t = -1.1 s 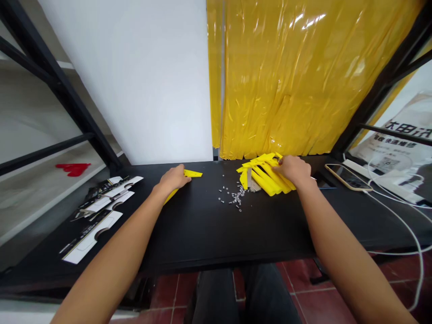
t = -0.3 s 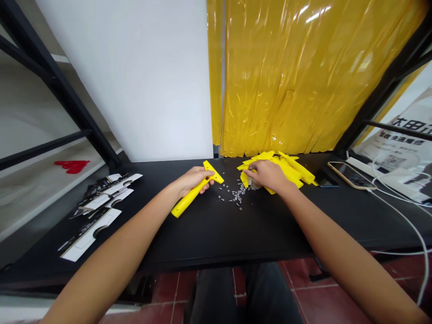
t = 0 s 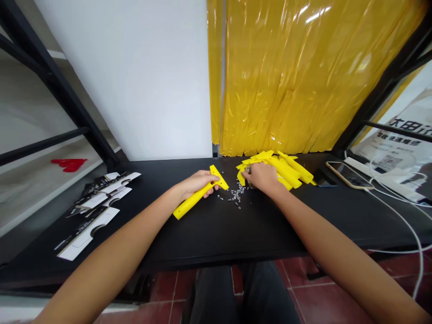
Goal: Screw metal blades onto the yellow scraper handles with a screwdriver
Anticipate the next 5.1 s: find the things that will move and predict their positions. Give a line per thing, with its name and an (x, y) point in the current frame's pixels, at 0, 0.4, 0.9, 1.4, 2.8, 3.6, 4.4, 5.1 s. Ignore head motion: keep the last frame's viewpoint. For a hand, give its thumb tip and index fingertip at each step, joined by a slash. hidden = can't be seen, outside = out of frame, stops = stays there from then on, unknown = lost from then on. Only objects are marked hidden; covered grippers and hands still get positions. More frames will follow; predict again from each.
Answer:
metal blade: hidden hidden (241, 165) (228, 177) stops
yellow clamp plate: hidden hidden hidden hidden (237, 174) (237, 174) (240, 175) (236, 163)
small dark-handled screwdriver: hidden hidden (255, 162) (242, 171) hidden hidden hidden hidden
left hand: (223, 179)/(220, 183) (225, 181)/(222, 184) (226, 181)/(223, 182) (231, 181)/(228, 186) stops
right hand: (244, 172)/(252, 174) (246, 171)/(252, 172) (242, 164)/(242, 167) (228, 175)/(229, 177) (239, 180)/(244, 182) (235, 179)/(241, 177) (242, 172)/(244, 177) (237, 164)/(239, 166)

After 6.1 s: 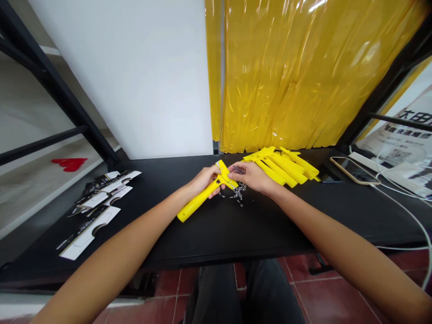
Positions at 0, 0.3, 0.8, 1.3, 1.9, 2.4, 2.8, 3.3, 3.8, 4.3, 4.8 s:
yellow scraper handle: (201, 197) (201, 197) (201, 196) (199, 195) (197, 195) (198, 194) (198, 192) (197, 193) (196, 195) (192, 188) (193, 191)
metal blade: hidden hidden hidden (231, 175) (229, 175) (227, 169) (226, 167) (226, 166) (225, 174) (215, 167) (220, 170)
yellow clamp plate: (227, 174) (226, 175) (228, 176) (227, 176) (226, 177) (223, 172) (222, 169) (222, 169) (221, 176) (212, 168) (216, 172)
small dark-handled screwdriver: (240, 170) (239, 171) (242, 170) (242, 171) (241, 170) (250, 165) (246, 172) (245, 172) (250, 173) (241, 179) (234, 183)
left hand: (223, 172)/(226, 179) (229, 178)/(226, 180) (232, 180)/(229, 183) (229, 181)/(227, 182) (229, 181)/(225, 183) (229, 175)/(224, 180) (227, 171)/(224, 176) (228, 173)/(223, 176) (227, 178)/(221, 184) (216, 169)/(214, 176) (221, 175)/(218, 179)
right hand: (228, 176)/(228, 173) (227, 178)/(228, 175) (227, 179)/(233, 177) (227, 177)/(232, 177) (226, 178)/(230, 178) (237, 168)/(237, 170) (232, 181)/(234, 184) (231, 180)/(234, 186) (248, 178)/(243, 179) (233, 185)/(228, 185) (229, 187)/(229, 187)

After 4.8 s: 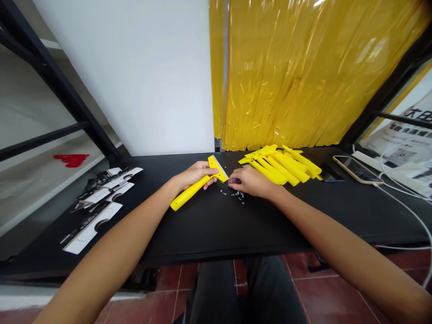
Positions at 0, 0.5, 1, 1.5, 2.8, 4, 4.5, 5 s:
yellow scraper handle: (194, 188) (196, 190) (203, 199) (204, 202) (206, 204) stops
yellow clamp plate: (217, 169) (221, 170) (230, 177) (231, 178) (230, 174) stops
small dark-handled screwdriver: (236, 181) (241, 175) (240, 169) (242, 168) (241, 165) (242, 168) (243, 166) (238, 170)
left hand: (222, 172)/(220, 176) (226, 174)/(223, 178) (236, 180)/(230, 184) (237, 182)/(232, 185) (237, 178)/(231, 181) (236, 177)/(232, 180) (235, 178)/(231, 181) (233, 176)/(228, 181)
right hand: (231, 185)/(230, 185) (235, 174)/(233, 176) (229, 172)/(227, 173) (229, 173)/(231, 172) (227, 169)/(231, 163) (225, 170)/(229, 171) (227, 170)/(229, 166) (231, 171)/(226, 169)

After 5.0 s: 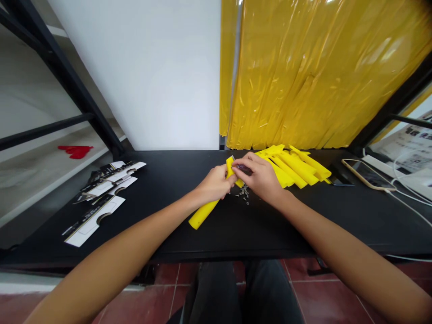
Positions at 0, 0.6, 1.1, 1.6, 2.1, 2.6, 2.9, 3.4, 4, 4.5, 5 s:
yellow scraper handle: (211, 203) (212, 204) (211, 203) (211, 203) (210, 202) (210, 203) (210, 204) (209, 194) (211, 180) (196, 181) (205, 188)
metal blade: hidden hidden hidden hidden hidden hidden hidden (243, 173) (246, 175) (225, 152) (227, 158)
yellow clamp plate: (234, 172) (234, 173) (233, 172) (234, 172) (233, 170) (233, 171) (233, 172) (238, 175) (240, 174) (222, 156) (224, 163)
small dark-handled screwdriver: (245, 169) (249, 166) (248, 165) (249, 166) (247, 169) (246, 167) (248, 166) (258, 177) (261, 178) (261, 166) hidden
left hand: (239, 175)/(234, 180) (240, 175)/(236, 181) (239, 176)/(236, 180) (240, 177)/(237, 180) (239, 177)/(237, 181) (240, 175)/(238, 179) (239, 175)/(237, 180) (241, 178)/(238, 182) (232, 180)/(241, 163) (228, 164)/(224, 170) (233, 168)/(234, 170)
right hand: (237, 169)/(232, 167) (233, 169)/(236, 170) (233, 169)/(235, 168) (234, 169)/(235, 167) (237, 171)/(234, 170) (236, 169)/(233, 169) (235, 168)/(235, 166) (235, 168)/(239, 171) (238, 168)/(248, 169) (254, 173)/(252, 174) (258, 184)/(257, 184)

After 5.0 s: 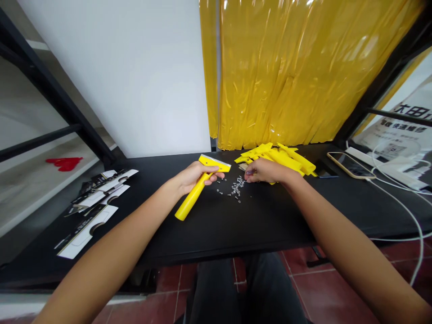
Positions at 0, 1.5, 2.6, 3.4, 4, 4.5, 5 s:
yellow scraper handle: (196, 191) (200, 190) (201, 194) (206, 194) stops
small dark-handled screwdriver: hidden (242, 165) (239, 166) (243, 151) (241, 153) (239, 155) (240, 159)
left hand: (222, 169)/(224, 171) (228, 168)/(226, 174) (228, 170)/(227, 179) (226, 171)/(227, 171) (226, 170)/(226, 170) (226, 170)/(226, 170) (224, 172)/(223, 173)
right hand: (249, 183)/(248, 182) (231, 167)/(229, 168) (229, 168)/(230, 168) (240, 148)/(239, 149) (238, 152)/(236, 152) (235, 157)/(233, 156) (235, 156)/(242, 158)

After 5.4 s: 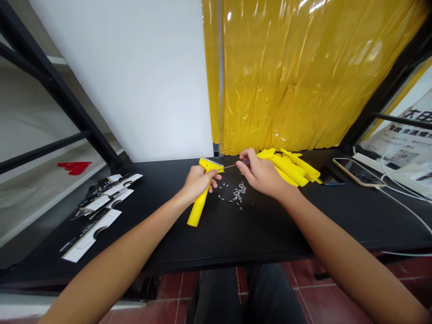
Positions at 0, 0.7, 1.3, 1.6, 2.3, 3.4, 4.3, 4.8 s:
yellow scraper handle: (203, 193) (196, 184) (194, 183) (195, 183) (195, 182) (196, 186) (196, 186) (192, 186)
metal blade: (213, 162) (208, 152) (206, 151) (207, 151) stops
yellow clamp plate: (211, 166) (206, 157) stops
small silver screw: (219, 169) (213, 158) (212, 157) (213, 157) (212, 157) (214, 158) stops
left hand: (218, 171)/(219, 175) (210, 162)/(212, 167) (210, 162)/(209, 163) (210, 162)/(212, 158) (209, 161)/(211, 160) (211, 163)/(209, 170) (213, 165)/(213, 172) (215, 162)/(217, 167)
right hand: (237, 164)/(240, 162) (236, 165)/(235, 167) (235, 166)/(236, 167) (233, 168)/(235, 165) (235, 164)/(235, 164) (235, 165)/(236, 168) (233, 166)/(239, 178) (237, 163)/(240, 174)

